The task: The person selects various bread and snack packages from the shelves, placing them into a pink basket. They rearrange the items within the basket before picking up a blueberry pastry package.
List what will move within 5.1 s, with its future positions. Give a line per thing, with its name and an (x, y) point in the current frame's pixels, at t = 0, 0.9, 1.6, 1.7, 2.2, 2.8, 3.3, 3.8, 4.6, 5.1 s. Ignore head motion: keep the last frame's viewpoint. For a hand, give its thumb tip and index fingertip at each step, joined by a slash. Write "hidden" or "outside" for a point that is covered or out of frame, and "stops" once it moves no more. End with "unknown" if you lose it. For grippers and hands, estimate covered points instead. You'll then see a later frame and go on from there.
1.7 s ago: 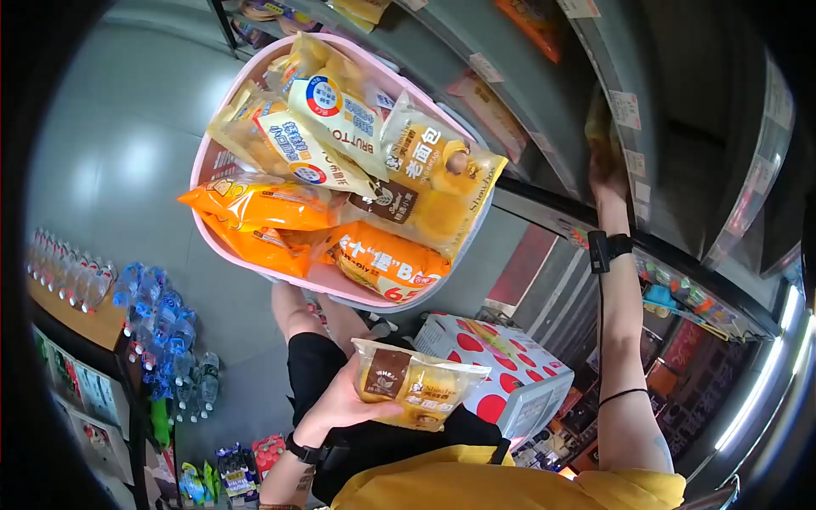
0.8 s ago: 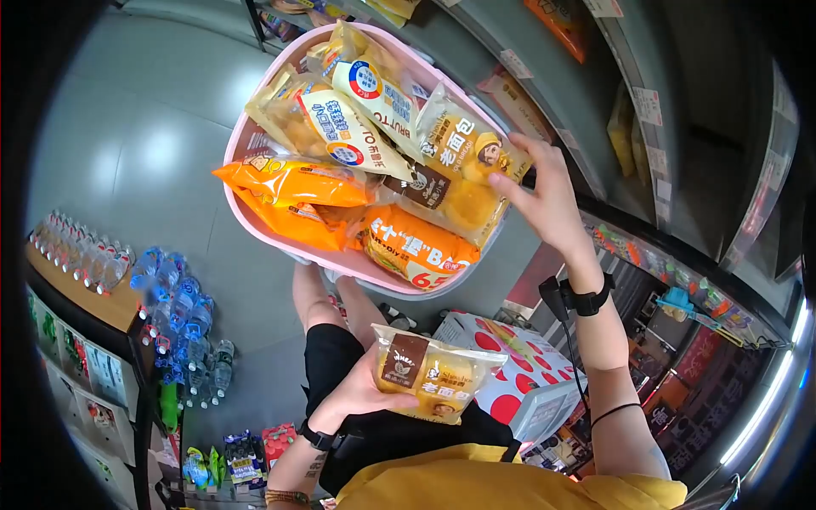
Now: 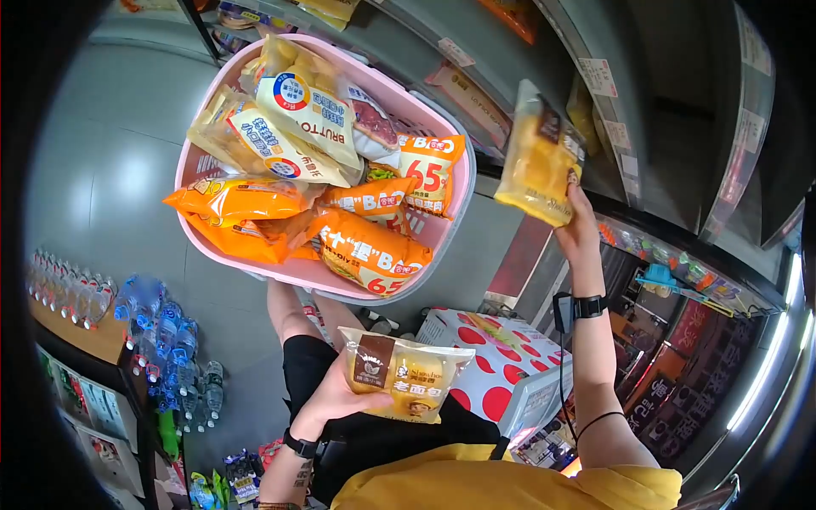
yellow bread pack with brown label: (542, 156) (581, 136) (580, 130) (581, 129) stops
yellow bread pack with brown label: (403, 376) (404, 374) (407, 372) (410, 372) (413, 374) (475, 323) (557, 150) (578, 143) (579, 144) (581, 155)
left hand: (391, 403)/(383, 349) (392, 399)/(383, 345) (396, 397)/(387, 344) (396, 396)/(387, 345) (400, 404)/(392, 347) (445, 389)/(426, 325) (418, 380)/(416, 348) (418, 378)/(416, 352) stops
right hand: (576, 185)/(562, 172) (604, 150)/(612, 150) (573, 132)/(613, 142) (574, 127)/(605, 130) (580, 149)/(603, 148) (509, 331)/(495, 290) (598, 166)/(582, 153) (610, 152)/(615, 149) (566, 139)/(607, 162) (565, 171)/(571, 164)

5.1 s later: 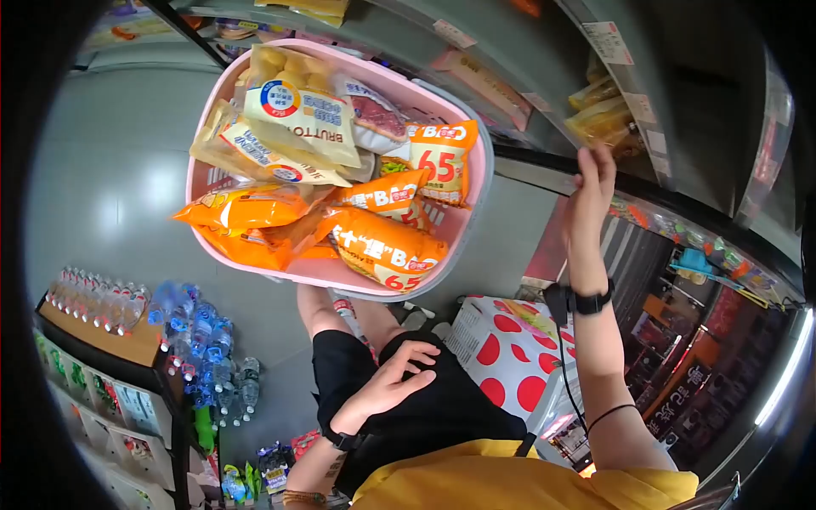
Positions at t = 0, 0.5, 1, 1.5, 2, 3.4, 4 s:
cream BRUTTO mini bun bags: (277, 124) (277, 124) (277, 124) (277, 124) (278, 126) (501, 395) (495, 502)
left hand: (434, 377)/(435, 352) (431, 377)/(434, 347) (437, 374)/(442, 352) (438, 372)/(440, 350) (427, 371)/(430, 347) outside outside
right hand: (587, 151)/(594, 143) (605, 387)/(482, 488) (550, 443)/(466, 482) (337, 205)/(339, 171) (305, 168)/(324, 127) (567, 476)/(575, 475) outside

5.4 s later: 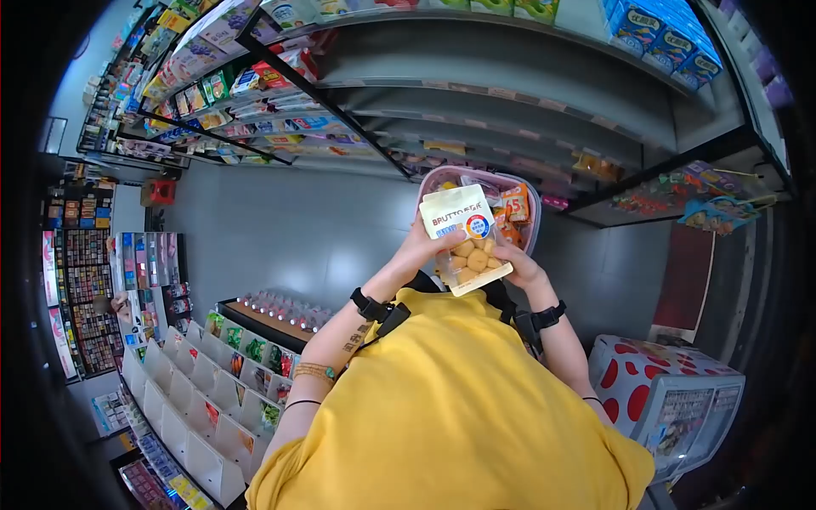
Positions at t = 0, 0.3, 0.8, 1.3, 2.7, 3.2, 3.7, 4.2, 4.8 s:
cream BRUTTO mini bun bags: (464, 238) (478, 226) (443, 183) (414, 120) (455, 108) stops
left hand: (463, 234)/(446, 208) (472, 244)/(451, 214) (437, 194)/(446, 181) (405, 129)/(422, 123) (446, 107)/(446, 94) (407, 129)/(402, 115) (341, 223)/(335, 229) (363, 198)/(362, 198) (346, 237)/(345, 241)
right hand: (494, 249)/(478, 227) (506, 236)/(491, 220) (475, 195)/(465, 196) (449, 172)/(454, 166) (474, 308)/(474, 308) (473, 308)/(472, 308) (471, 305)/(473, 306) (491, 249)/(508, 225) (500, 252)/(517, 229)

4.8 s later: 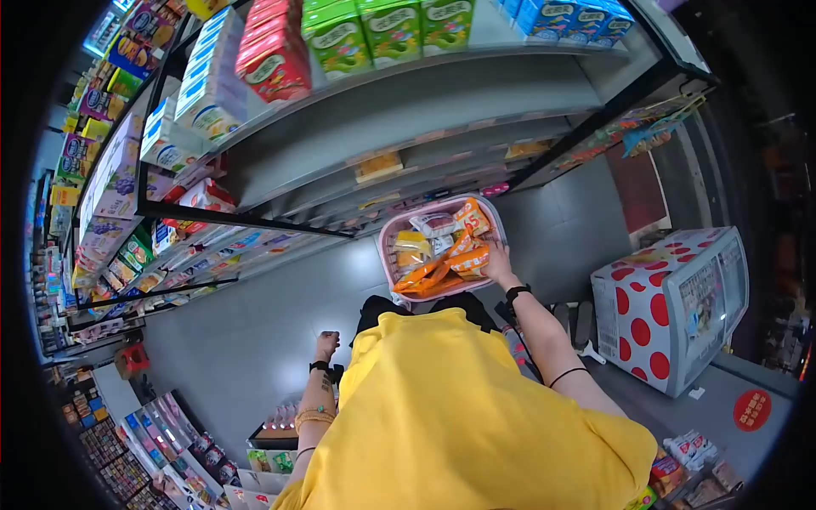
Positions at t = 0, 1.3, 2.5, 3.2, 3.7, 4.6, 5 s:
orange 65 burger pack: (471, 261) (458, 294) (484, 309) (542, 287) (541, 282) (536, 286) (529, 291)
left hand: (338, 332)/(338, 335) (451, 318)/(447, 292) (459, 322)/(459, 313) (534, 295)/(532, 296) (533, 287)/(526, 285) (536, 301)/(525, 290) (529, 306)/(518, 299)
right hand: (483, 270)/(486, 242) (480, 312)/(478, 278) (504, 334)/(504, 295) (584, 295)/(571, 267) (589, 285)/(571, 258) (582, 290)/(564, 262) (576, 292)/(557, 266)

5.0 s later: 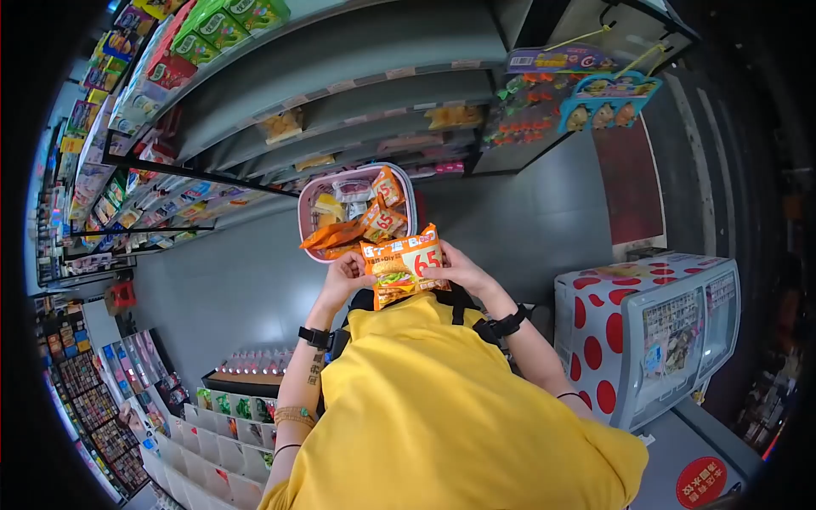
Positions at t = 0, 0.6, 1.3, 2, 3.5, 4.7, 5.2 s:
orange 65 burger pack: (405, 268) (414, 277) (431, 284) (446, 270) (447, 274) (448, 283) (440, 289)
left hand: (375, 279)/(363, 267) (381, 285)/(372, 275) (400, 283)/(391, 276) (411, 267)/(405, 261) (407, 265)/(406, 250) (431, 315)/(423, 249) (426, 311)/(420, 270)
right hand: (423, 273)/(422, 242) (431, 283)/(429, 256) (450, 292)/(449, 266) (471, 284)/(469, 255) (485, 277)/(475, 260) (475, 289)/(472, 274) (452, 314)/(467, 263)

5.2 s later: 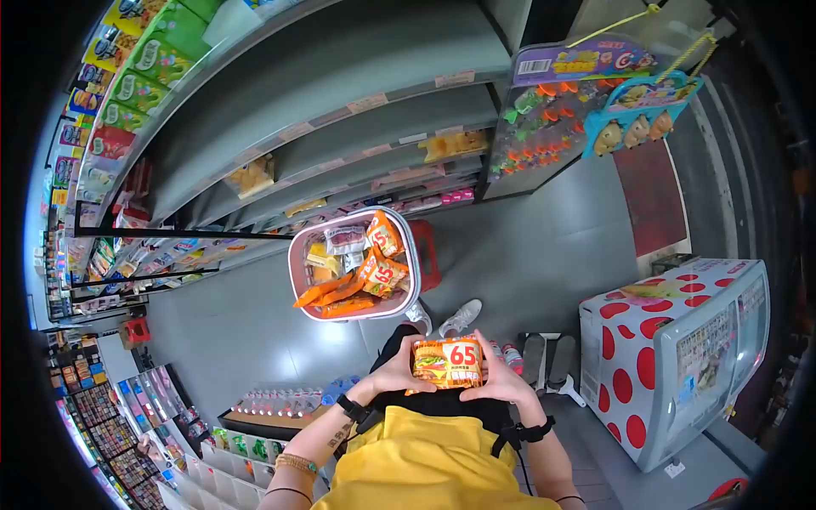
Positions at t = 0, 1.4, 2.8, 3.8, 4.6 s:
orange 65 burger pack: (447, 363) (456, 349) (464, 339) (427, 115) (435, 144)
left hand: (433, 389)/(425, 339) (439, 372)/(440, 326) (460, 335)/(457, 328) (409, 101)/(417, 100) (423, 168)/(415, 134)
right hand: (462, 396)/(479, 331) (474, 372)/(475, 329) (482, 364)/(492, 318) (504, 347)/(505, 326) (488, 346)/(487, 328)

